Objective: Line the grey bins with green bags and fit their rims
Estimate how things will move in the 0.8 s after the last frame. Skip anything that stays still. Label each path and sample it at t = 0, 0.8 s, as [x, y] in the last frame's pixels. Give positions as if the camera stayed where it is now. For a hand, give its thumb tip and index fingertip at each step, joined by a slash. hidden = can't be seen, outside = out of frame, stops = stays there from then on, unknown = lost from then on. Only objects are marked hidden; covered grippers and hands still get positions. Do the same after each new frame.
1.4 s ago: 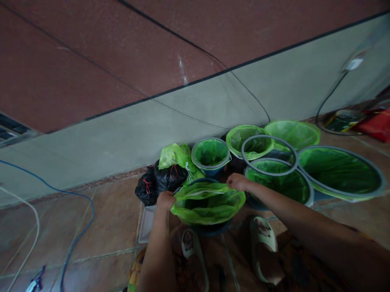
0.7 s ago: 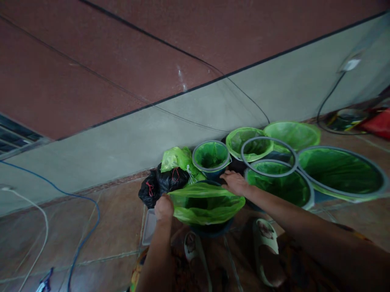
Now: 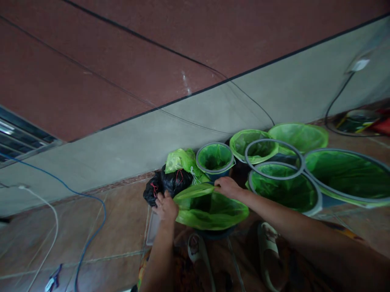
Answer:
left hand: [173, 202]/[170, 191] [198, 191]/[197, 196]

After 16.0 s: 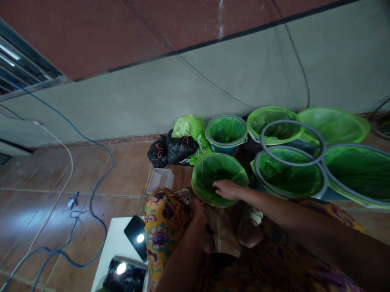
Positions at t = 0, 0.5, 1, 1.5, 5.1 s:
left hand: [198, 195]/[201, 195] [206, 199]/[207, 196] [196, 198]/[198, 195] [195, 192]/[200, 189] [198, 164]/[197, 162]
right hand: [217, 192]/[213, 188] [214, 199]/[211, 199] [209, 186]/[208, 186] [203, 192]/[204, 194] [237, 171]/[238, 171]

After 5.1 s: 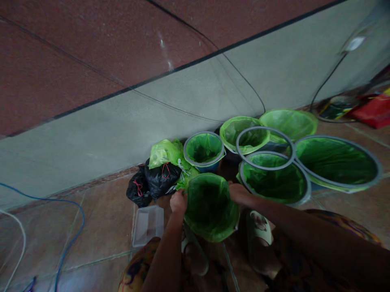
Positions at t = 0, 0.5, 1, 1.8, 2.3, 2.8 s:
green plastic bag: [211, 207] [208, 200] stops
grey bin rim ring: [265, 148] [266, 148] [261, 146] [201, 188] [197, 199] [200, 194]
grey bin: [211, 212] [208, 204] [207, 205] stops
left hand: [185, 195]/[184, 192] [182, 200]/[176, 194] [183, 203]/[173, 195] [186, 208]/[183, 198] unknown
right hand: [228, 191]/[228, 190] [241, 163]/[240, 160] [251, 158]/[248, 161] [216, 212]/[213, 214] [218, 222]/[215, 225] [219, 218]/[217, 221]

